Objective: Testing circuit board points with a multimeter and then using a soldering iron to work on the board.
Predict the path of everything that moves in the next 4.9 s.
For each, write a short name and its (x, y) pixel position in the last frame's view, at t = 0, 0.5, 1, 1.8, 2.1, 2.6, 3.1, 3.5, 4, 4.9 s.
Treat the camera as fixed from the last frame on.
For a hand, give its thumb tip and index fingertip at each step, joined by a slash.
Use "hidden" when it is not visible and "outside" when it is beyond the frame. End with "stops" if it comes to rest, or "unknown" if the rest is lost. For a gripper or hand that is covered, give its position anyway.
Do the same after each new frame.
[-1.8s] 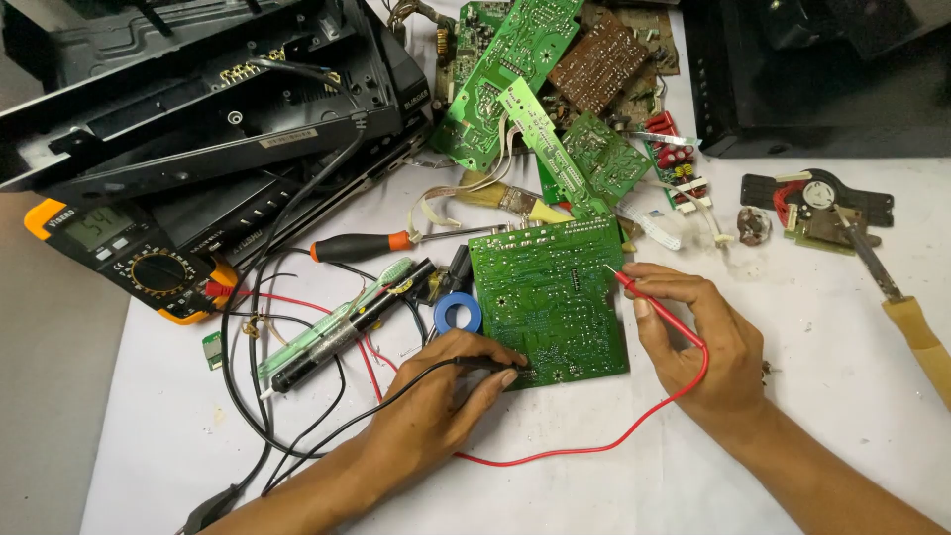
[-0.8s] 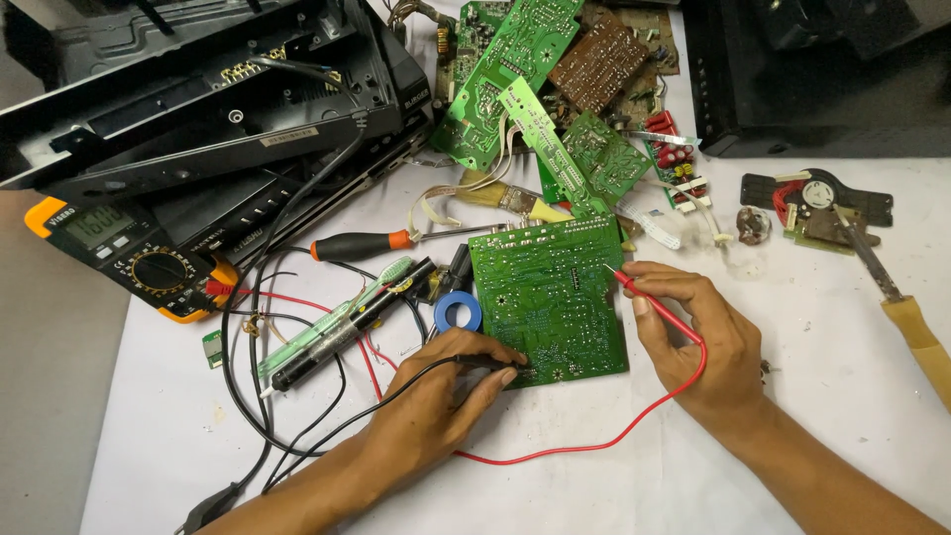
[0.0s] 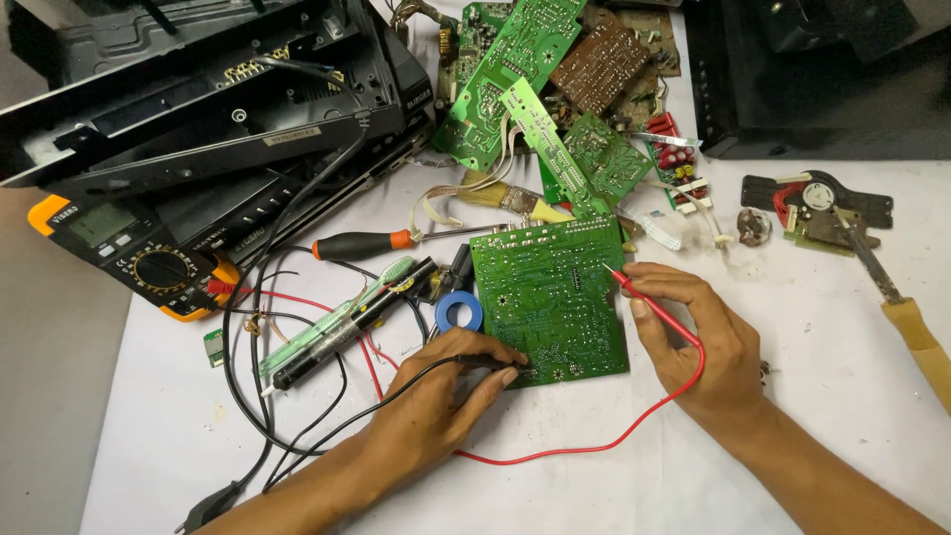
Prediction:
red multimeter probe: (648, 302) (614, 310) (609, 309) (610, 309) (611, 310) (609, 310) (616, 319) stops
right hand: (639, 298)/(642, 288) (603, 311)/(601, 294) (598, 310)/(598, 292) (598, 311)/(598, 296) (597, 312)/(596, 295) (596, 310)/(594, 295) (603, 311)/(604, 306) (603, 312)/(603, 304) (600, 314)/(600, 309) (593, 319)/(591, 307)

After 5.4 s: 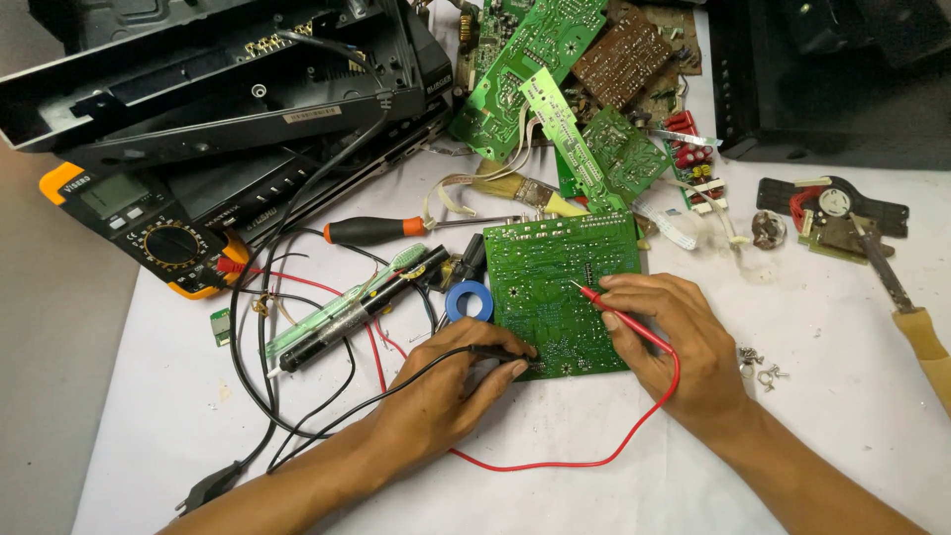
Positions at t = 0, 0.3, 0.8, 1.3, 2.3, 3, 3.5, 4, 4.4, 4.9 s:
red multimeter probe: (621, 317) (620, 316) (614, 317) (614, 322) (624, 323) (628, 320) (611, 317) (574, 303) (565, 307) (566, 307)
right hand: (606, 315)/(607, 302) (605, 314)/(604, 304) (600, 318)/(598, 304) (601, 322)/(599, 312) (608, 318)/(607, 308) (614, 314)/(614, 308) (598, 312)/(598, 304) (559, 298)/(557, 288) (548, 303)/(547, 293) (548, 300)/(547, 293)

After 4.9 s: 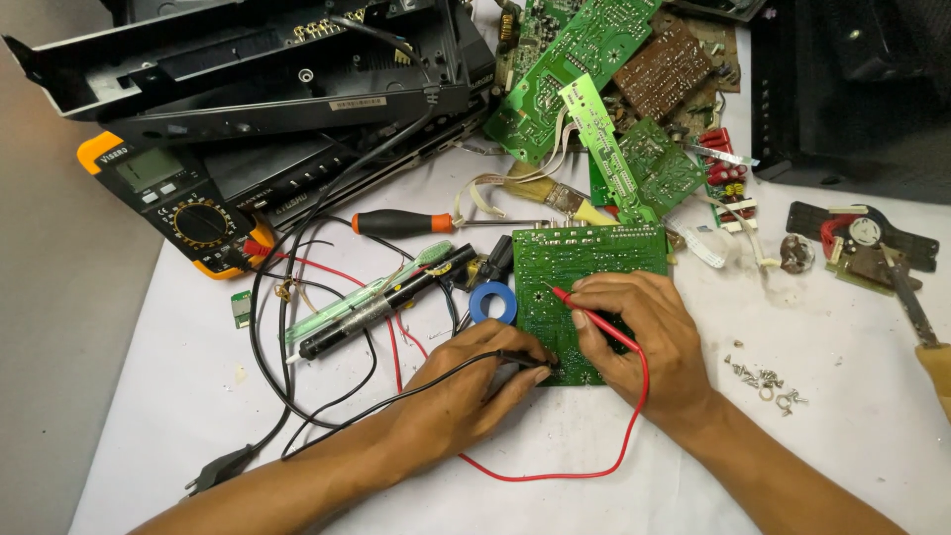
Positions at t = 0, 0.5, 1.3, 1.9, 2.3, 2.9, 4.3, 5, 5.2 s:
red multimeter probe: (593, 317) (590, 313) (599, 310) (598, 306) (599, 301) (604, 299) (610, 300) (618, 295) (616, 294)
right hand: (574, 308)/(574, 300) (572, 311)/(574, 298) (584, 306)/(585, 294) (583, 303)/(584, 290) (583, 298)/(583, 283) (588, 296)/(589, 281) (591, 295)/(595, 283) (602, 289)/(605, 277) (598, 289)/(602, 277)

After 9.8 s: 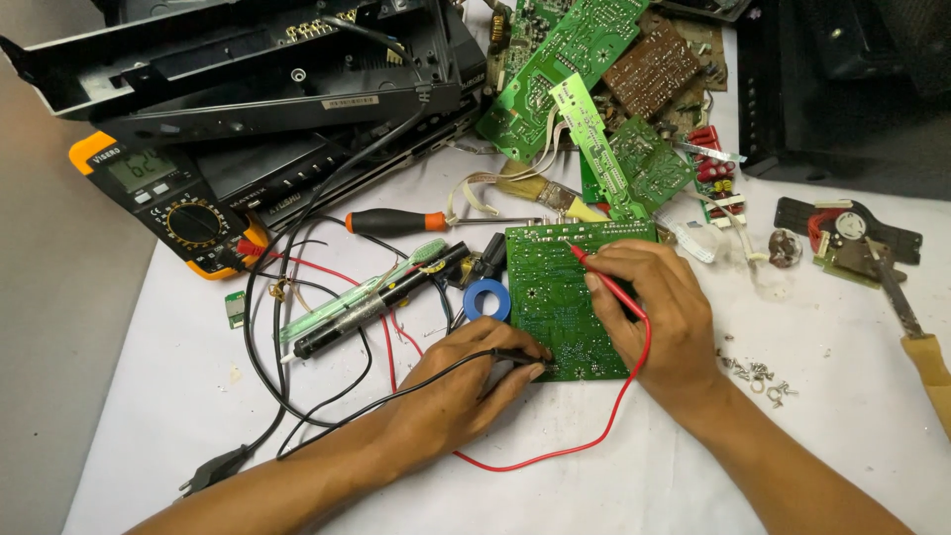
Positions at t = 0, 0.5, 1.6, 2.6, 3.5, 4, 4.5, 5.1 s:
red multimeter probe: (608, 281) (589, 283) (596, 273) (610, 269) (623, 270) (581, 283) (709, 273) (656, 274)
right hand: (590, 275)/(591, 260) (571, 278)/(572, 261) (579, 270)/(580, 253) (595, 263)/(594, 250) (611, 259)/(611, 253) (566, 281)/(566, 265) (702, 262)/(698, 250) (638, 267)/(637, 248)

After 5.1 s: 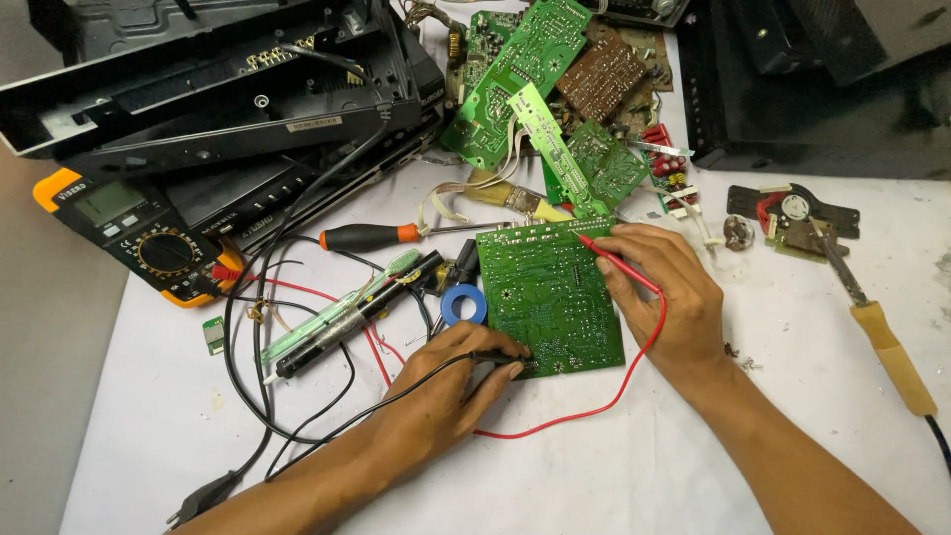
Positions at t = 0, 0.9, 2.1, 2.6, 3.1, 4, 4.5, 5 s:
red multimeter probe: (620, 265) (644, 263) (627, 265) (633, 264) (632, 264) (591, 196) (611, 166) (660, 270)
right hand: (603, 259)/(600, 241) (631, 248)/(626, 242) (611, 254)/(608, 245) (618, 252)/(616, 244) (616, 251)/(614, 243) (572, 217)/(562, 200) (594, 190)/(580, 175) (658, 273)/(647, 248)

